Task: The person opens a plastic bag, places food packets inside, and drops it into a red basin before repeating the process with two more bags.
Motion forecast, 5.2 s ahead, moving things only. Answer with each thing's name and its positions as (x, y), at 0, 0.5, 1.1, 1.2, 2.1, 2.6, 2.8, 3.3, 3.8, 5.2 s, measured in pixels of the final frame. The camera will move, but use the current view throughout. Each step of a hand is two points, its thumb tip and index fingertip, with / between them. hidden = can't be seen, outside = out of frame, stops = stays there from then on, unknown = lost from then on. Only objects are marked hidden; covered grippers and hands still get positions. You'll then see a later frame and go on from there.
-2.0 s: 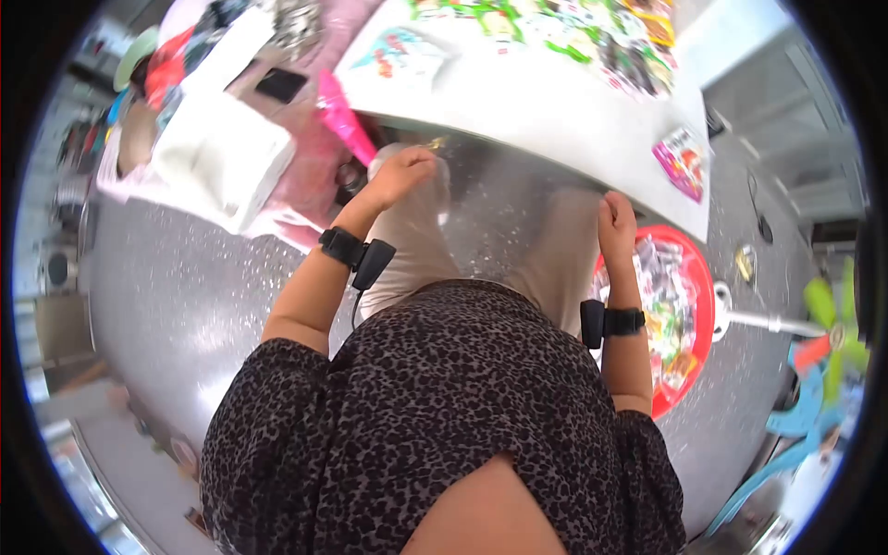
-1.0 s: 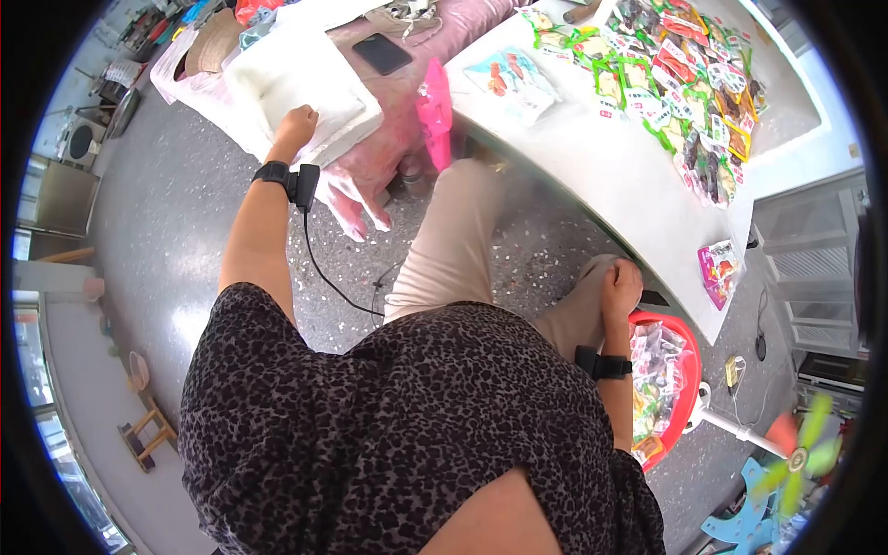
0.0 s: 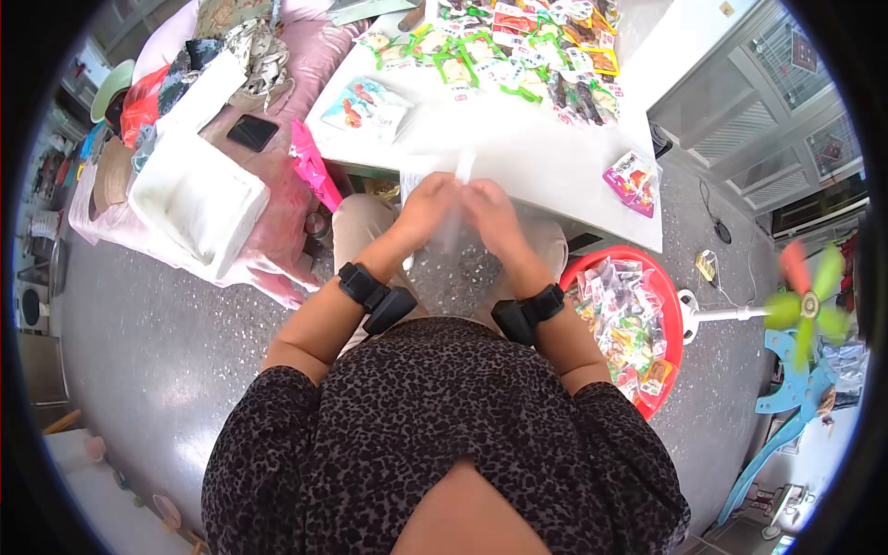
clear zip plastic bag: (433, 201) (447, 206) (440, 188) (440, 191) (447, 95) (458, 127) (456, 122) (452, 126) (451, 127) (456, 137)
dark snack in clear packet: hidden hidden hidden hidden hidden (585, 100) (585, 100) (578, 101) (530, 148) (538, 164)
left hand: (457, 182)/(462, 183) (470, 198)/(468, 186) (477, 207)/(477, 199) (479, 213)/(478, 205) (476, 132)/(475, 130) (484, 154)/(479, 153) (483, 153)/(479, 153) (483, 154)/(478, 153) (484, 153)/(479, 153) (495, 153)/(490, 153)
right hand: (466, 191)/(461, 189) (474, 206)/(471, 205) (493, 195)/(488, 199) (492, 198)/(485, 202) (499, 140)/(493, 141) (597, 128)/(600, 129) (607, 117)/(616, 118) (580, 110)/(584, 117) (564, 149)/(576, 147) (564, 181)/(563, 172)

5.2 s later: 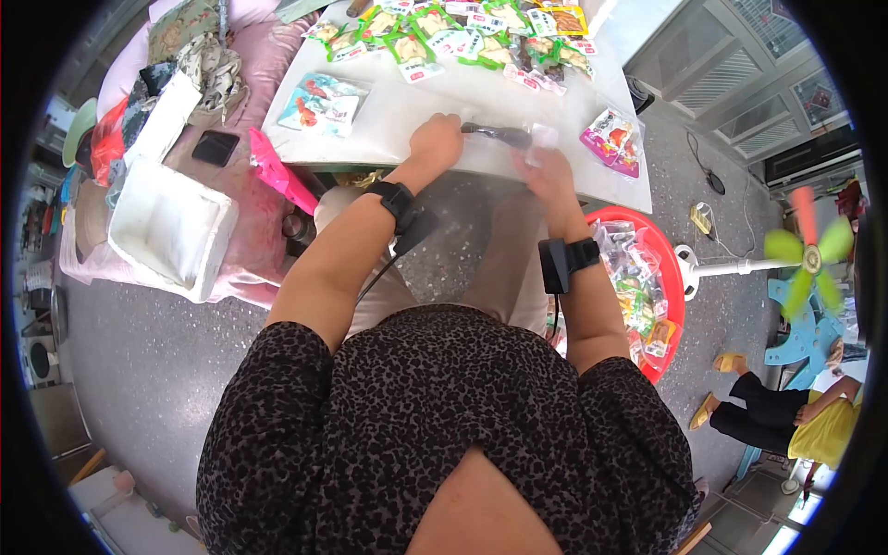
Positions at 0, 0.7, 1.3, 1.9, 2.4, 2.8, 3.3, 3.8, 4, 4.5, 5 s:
clear zip plastic bag: (413, 119) (427, 120) (431, 114) (433, 112) (431, 109) (432, 112) (429, 113) (433, 118) (437, 118) stops
dark snack in clear packet: (505, 135) (447, 124) (440, 108) (438, 103) (437, 99) (436, 103) (434, 104) (443, 113) (444, 113) (446, 128) (440, 119)
dark snack in clear packet: (549, 74) (549, 74) (549, 74) (549, 74) (551, 72) (553, 97) (561, 118) (560, 150) (532, 170) (452, 148) (429, 132)
left hand: (456, 130)/(452, 130) (478, 144)/(475, 143) (462, 137)/(461, 137) (465, 136)/(460, 137) (464, 142)/(462, 141) (465, 143)/(462, 141) (463, 143)/(462, 141) (473, 141)/(471, 142) (476, 138)/(474, 140) (494, 154)/(489, 153) (481, 153)/(478, 153)
right hand: (535, 149)/(533, 140) (475, 148)/(472, 141) (461, 146)/(456, 137) (490, 131)/(488, 133) (557, 89)/(561, 89) (569, 120)/(575, 112) (574, 149)/(576, 140) (589, 176)/(590, 163) (566, 187)/(565, 175) (497, 160)/(494, 154) (483, 153)/(481, 151)

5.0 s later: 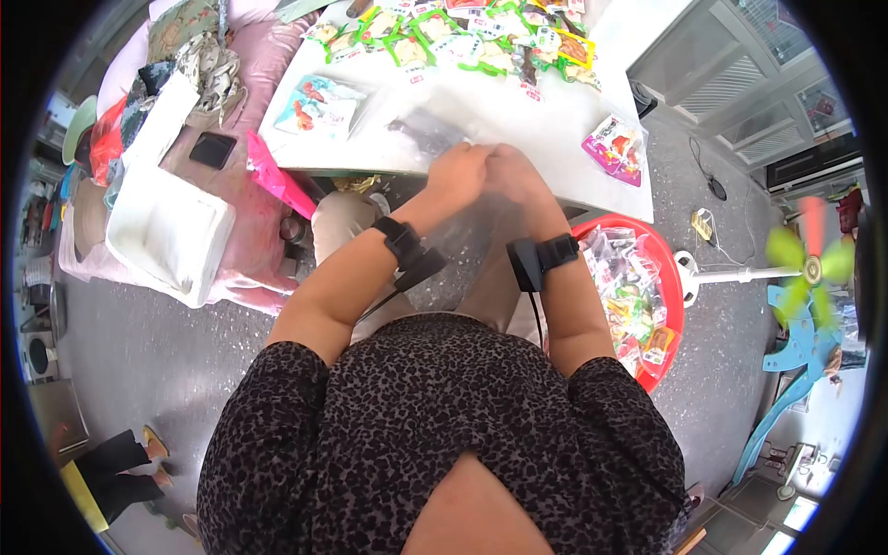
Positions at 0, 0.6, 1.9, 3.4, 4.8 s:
clear zip plastic bag: (438, 132) (441, 126) (444, 138) (434, 136) (465, 154)
dark snack in clear packet: (526, 69) (521, 66) (522, 181) hidden hidden
left hand: (481, 161)/(477, 161) (476, 167)/(473, 167) (486, 164)/(482, 162) (474, 193)/(483, 169) (421, 115)/(430, 114)
right hand: (483, 161)/(481, 159) (513, 94)/(527, 74) (548, 196)/(545, 185) (502, 160)/(502, 158) (516, 133)/(519, 132)

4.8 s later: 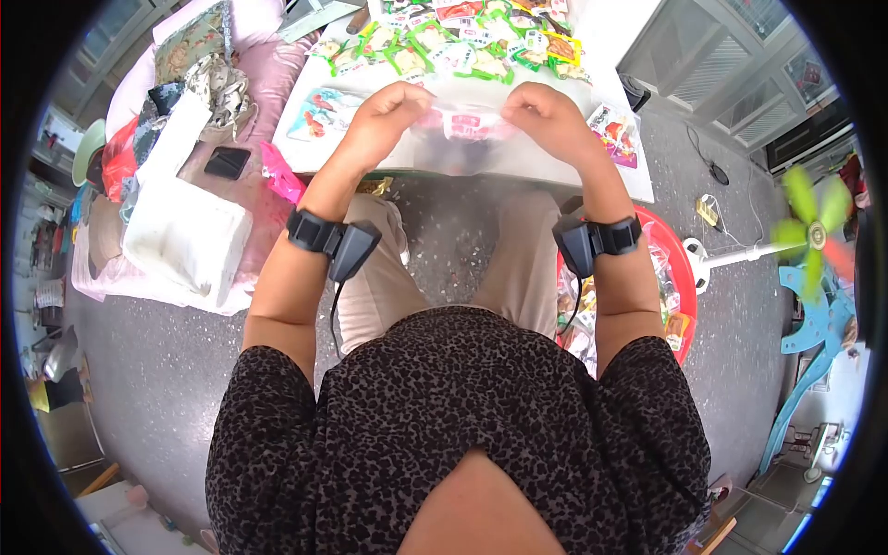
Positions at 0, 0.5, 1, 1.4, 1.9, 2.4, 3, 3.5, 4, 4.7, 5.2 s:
clear zip plastic bag: (465, 136) (468, 155) (501, 237) (638, 258) (671, 330) hidden hidden hidden hidden hidden hidden
clear zip plastic bag: hidden hidden hidden hidden hidden hidden hidden hidden (198, 242) (282, 205) (380, 214)
left hand: (424, 104)/(432, 104) (434, 110)/(441, 111) (498, 192)/(503, 196) (454, 200)/(459, 200) (417, 227)/(420, 230) (418, 225)/(419, 225) (276, 206)/(275, 203) (209, 243)/(206, 245) (211, 249)/(210, 249) (291, 176)/(294, 180) (398, 177)/(407, 178)
right hand: (508, 114)/(511, 113) (524, 125)/(525, 127) (528, 233)/(529, 225) (661, 267)/(661, 271) (692, 330)/(693, 335) (616, 272)/(615, 271) (499, 206)/(499, 193) (501, 206)/(499, 195) (501, 205)/(500, 195) (443, 180)/(443, 174) (417, 180)/(412, 182)

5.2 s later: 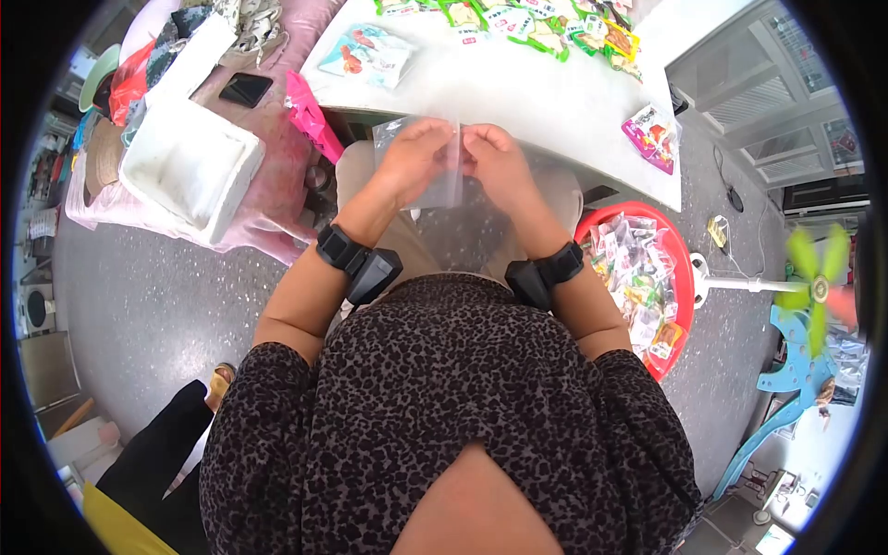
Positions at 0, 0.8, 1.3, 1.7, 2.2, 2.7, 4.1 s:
clear zip plastic bag: (419, 164) (428, 157) (429, 159) (430, 162) (440, 139) (431, 76) (433, 77)
left hand: (448, 128)/(457, 131) (470, 143)/(471, 144) (472, 151)/(470, 151) (469, 157)/(469, 156) (464, 138)/(461, 131) (453, 100)/(452, 98) (467, 103)/(463, 102)
right hand: (467, 135)/(459, 136) (481, 136)/(468, 144) (478, 144)/(469, 150) (478, 146)/(470, 152) (494, 126)/(485, 129) (491, 98)/(484, 103) (464, 39)/(477, 25)

